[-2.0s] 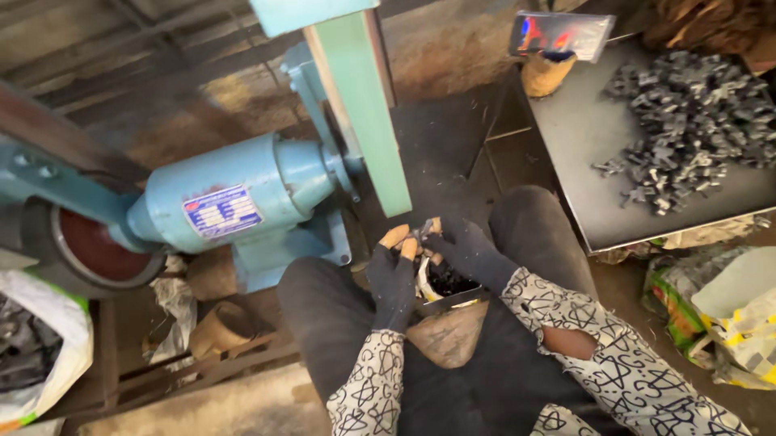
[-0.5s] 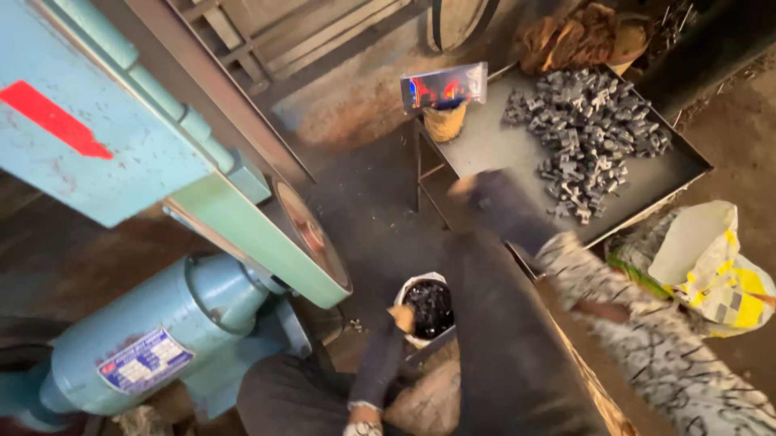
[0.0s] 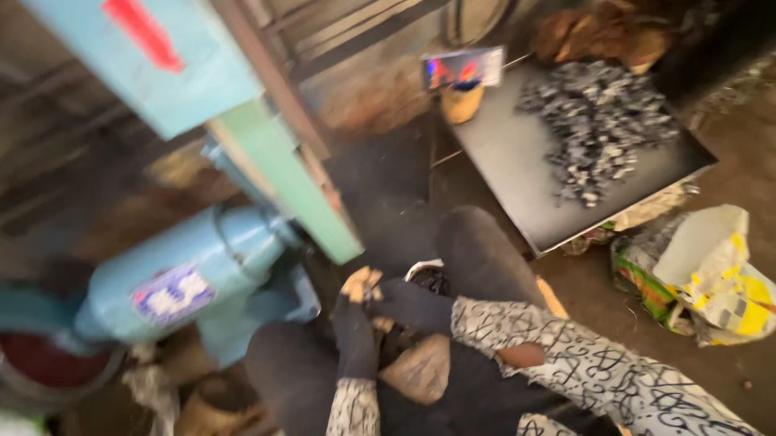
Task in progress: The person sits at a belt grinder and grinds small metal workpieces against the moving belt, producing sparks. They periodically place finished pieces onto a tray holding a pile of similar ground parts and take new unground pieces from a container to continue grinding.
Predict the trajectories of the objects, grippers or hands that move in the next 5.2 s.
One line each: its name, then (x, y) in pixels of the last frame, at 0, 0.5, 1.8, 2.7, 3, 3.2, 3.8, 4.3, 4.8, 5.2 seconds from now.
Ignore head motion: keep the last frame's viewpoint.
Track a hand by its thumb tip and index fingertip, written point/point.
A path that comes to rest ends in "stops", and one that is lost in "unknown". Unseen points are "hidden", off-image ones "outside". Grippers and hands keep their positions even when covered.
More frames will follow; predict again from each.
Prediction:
small metal workpiece: (367, 291) (354, 266) (362, 268) (374, 274) (361, 271) (357, 261) (380, 251) hidden hidden hidden
left hand: (355, 285)/(365, 275) (357, 274)/(366, 271) (361, 272)/(370, 263) (370, 281)/(363, 272) (366, 278)/(355, 268) (360, 265)/(367, 262) (381, 273)/(386, 274) (423, 297)/(416, 302) (421, 298)/(414, 297) (385, 273)/(402, 270)
right hand: (367, 306)/(371, 311) (369, 281)/(369, 280) (379, 268)/(376, 274) (389, 280)/(382, 263) (376, 267)/(375, 267) (372, 258)/(374, 259) (411, 234)/(410, 229) (526, 147)/(526, 140) (527, 171)/(523, 158) (418, 236)/(412, 224)

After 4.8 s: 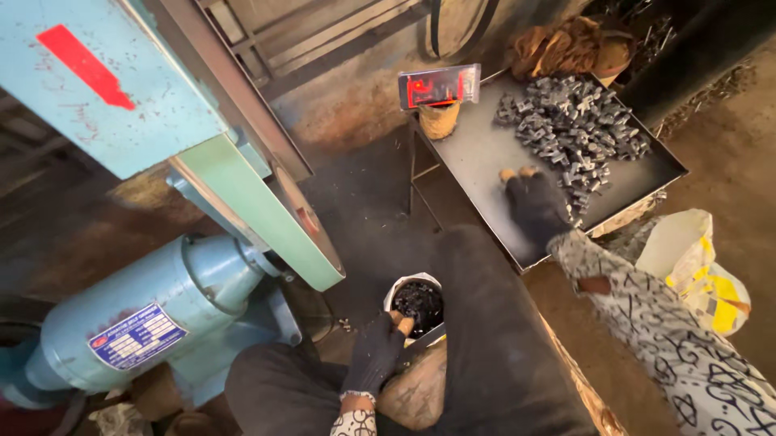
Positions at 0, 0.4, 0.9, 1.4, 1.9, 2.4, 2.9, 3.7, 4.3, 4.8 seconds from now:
small metal workpiece: hidden (388, 266) (365, 305) (359, 309) (348, 287) (353, 278) (353, 291) (362, 277) (355, 293) (357, 275)
left hand: (407, 320)/(400, 318) (369, 296)/(387, 291) (359, 292)/(374, 282) (345, 300)/(350, 293) (338, 296)/(347, 291) (350, 292)/(361, 295) (344, 298)/(347, 285) (352, 285)/(355, 282) (351, 305)/(342, 294) (349, 290)/(359, 289)
right hand: (508, 186)/(504, 173) (403, 257)/(396, 245) (372, 309)/(369, 297) (354, 327)/(360, 337) (353, 301)/(356, 307) (360, 290)/(355, 292) (366, 301)/(361, 290) (374, 279)/(374, 280) (364, 292)/(362, 293) (361, 276)/(357, 273)

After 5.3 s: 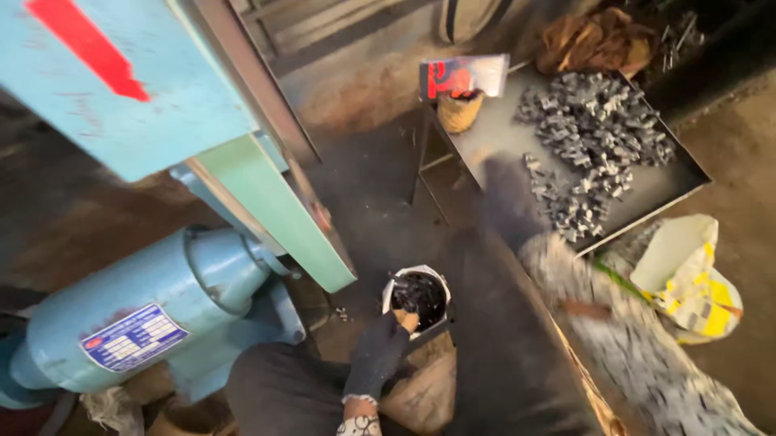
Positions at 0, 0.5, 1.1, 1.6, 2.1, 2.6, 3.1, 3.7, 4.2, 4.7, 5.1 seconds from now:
small metal workpiece: (531, 162) (380, 300) (362, 311) (354, 288) (363, 276) (368, 292) (359, 286) (372, 274) (370, 294) (368, 293) (365, 275)
left hand: (410, 314)/(402, 317) (356, 295)/(377, 286) (344, 298)/(350, 288) (345, 297)/(355, 295) (358, 296)/(360, 296) (357, 298)/(359, 286) (352, 296)/(361, 285) (360, 283)/(360, 275) (363, 309)/(362, 292) (357, 306)/(349, 292) (356, 290)/(360, 284)
right hand: (465, 194)/(475, 186) (399, 267)/(395, 255) (358, 326)/(362, 335) (359, 302)/(365, 311) (370, 290)/(365, 291) (375, 296)/(373, 287) (367, 288)/(364, 296) (381, 278)/(375, 278) (385, 298)/(376, 284) (373, 298)/(371, 302) (372, 278)/(368, 279)

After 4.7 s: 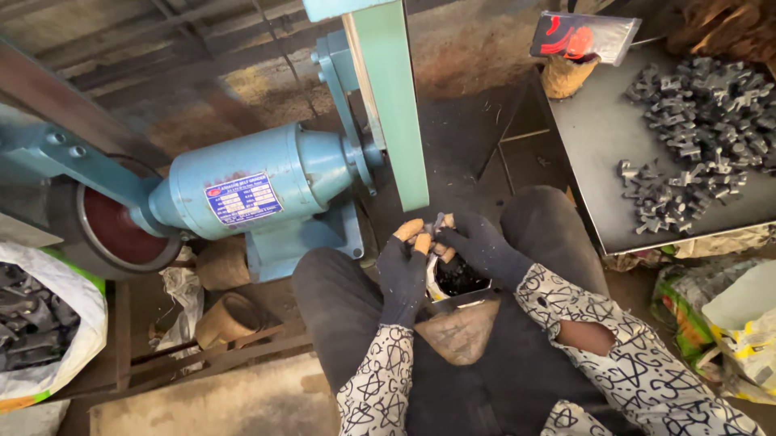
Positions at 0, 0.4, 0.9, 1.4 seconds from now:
left hand: (424, 237)/(418, 225) (425, 224)/(429, 222) (462, 268)/(454, 265) (439, 234)/(448, 229)
right hand: (440, 233)/(437, 238) (442, 218)/(437, 220) (572, 180)/(590, 163) (486, 213)/(481, 203)

